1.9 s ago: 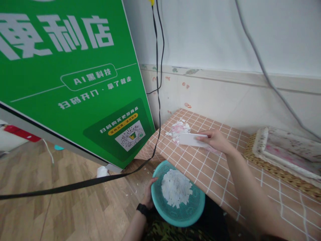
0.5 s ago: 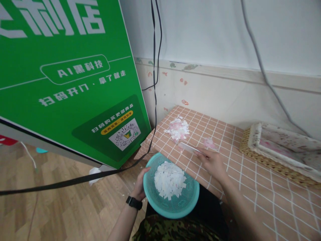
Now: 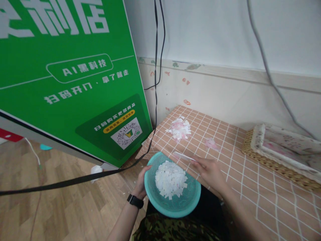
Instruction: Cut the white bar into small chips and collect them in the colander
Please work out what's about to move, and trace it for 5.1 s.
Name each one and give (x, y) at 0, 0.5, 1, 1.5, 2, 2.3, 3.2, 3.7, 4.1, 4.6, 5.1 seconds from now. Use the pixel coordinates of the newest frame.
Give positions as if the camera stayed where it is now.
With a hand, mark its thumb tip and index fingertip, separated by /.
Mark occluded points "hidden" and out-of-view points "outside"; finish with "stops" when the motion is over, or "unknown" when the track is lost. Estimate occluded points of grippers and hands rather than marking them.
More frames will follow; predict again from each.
teal plastic colander: (173, 185) (172, 185) (171, 185) (171, 185) (170, 195) (169, 216) (186, 235) (186, 232) stops
flat white scraper: (185, 157) (188, 141) (184, 141) (190, 146) (200, 148) (194, 162) (194, 171) stops
heap of white chips: (171, 179) (171, 179) (170, 179) (170, 179) (169, 189) (168, 203) (178, 214) (178, 212) stops
small pink chips: (177, 156) (172, 171) (170, 171) (171, 170) (170, 180) (170, 197) hidden hidden hidden hidden hidden
left hand: (152, 167)/(156, 168) (152, 167)/(155, 169) (151, 168)/(154, 170) (151, 168)/(154, 170) (150, 175)/(154, 177) (146, 188)/(151, 192) (157, 194)/(163, 198) stops
right hand: (194, 161)/(189, 158) (196, 145)/(192, 141) (193, 142)/(189, 139) (197, 145)/(194, 145) (206, 154)/(203, 148) (202, 176)/(196, 167) (189, 197)/(191, 203) (194, 202)/(188, 202) (189, 191)/(188, 193) (186, 191)/(189, 194) unknown

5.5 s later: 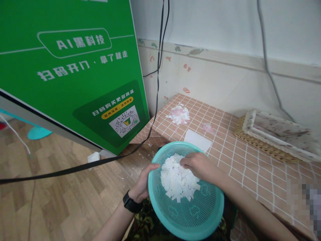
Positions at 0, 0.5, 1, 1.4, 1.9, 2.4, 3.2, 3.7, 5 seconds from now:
teal plastic colander: (186, 191) (185, 191) (184, 189) (188, 187) (191, 186) (190, 186) (185, 185) (186, 186) (187, 182)
heap of white chips: (179, 177) (179, 177) (179, 176) (183, 176) (185, 176) (185, 175) (183, 177) (182, 178) (183, 170)
small pink chips: hidden hidden (198, 147) (197, 145) (197, 146) (195, 148) (211, 126) stops
left hand: (160, 165)/(166, 167) (159, 165)/(165, 168) (156, 164)/(161, 167) (160, 163)/(165, 166) (162, 162)/(167, 166) (162, 162)/(167, 166) (160, 163)/(163, 167) (159, 164)/(163, 168) (159, 158)/(165, 160)
right hand: (187, 164)/(186, 168) (187, 164)/(188, 169) (198, 147)/(199, 149) (197, 143)/(198, 144) (195, 146)/(193, 144) (196, 147)/(193, 145) (210, 125)/(213, 129) (209, 125)/(208, 125) (214, 123)/(214, 124)

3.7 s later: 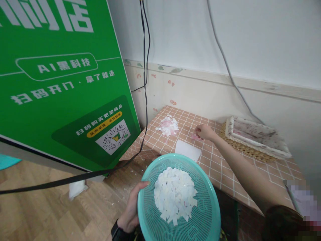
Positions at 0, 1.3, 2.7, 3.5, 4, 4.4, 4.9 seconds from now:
teal plastic colander: (179, 204) (180, 199) (185, 193) (184, 193) (185, 193) (182, 192) (177, 191)
heap of white chips: (175, 195) (175, 186) (178, 179) (177, 179) (177, 180) (176, 178) (173, 176)
left hand: (150, 183)/(155, 186) (149, 176)/(155, 177) (151, 172)/(158, 171) (151, 174)/(159, 172) (151, 172)/(160, 172) (149, 172)/(156, 171) (140, 172)/(149, 167)
right hand: (197, 134)/(195, 134) (200, 132)/(201, 133) (189, 157)/(188, 164) (181, 158)/(184, 163) (179, 156)/(179, 160) (187, 140)/(185, 142) (201, 135)/(199, 136)

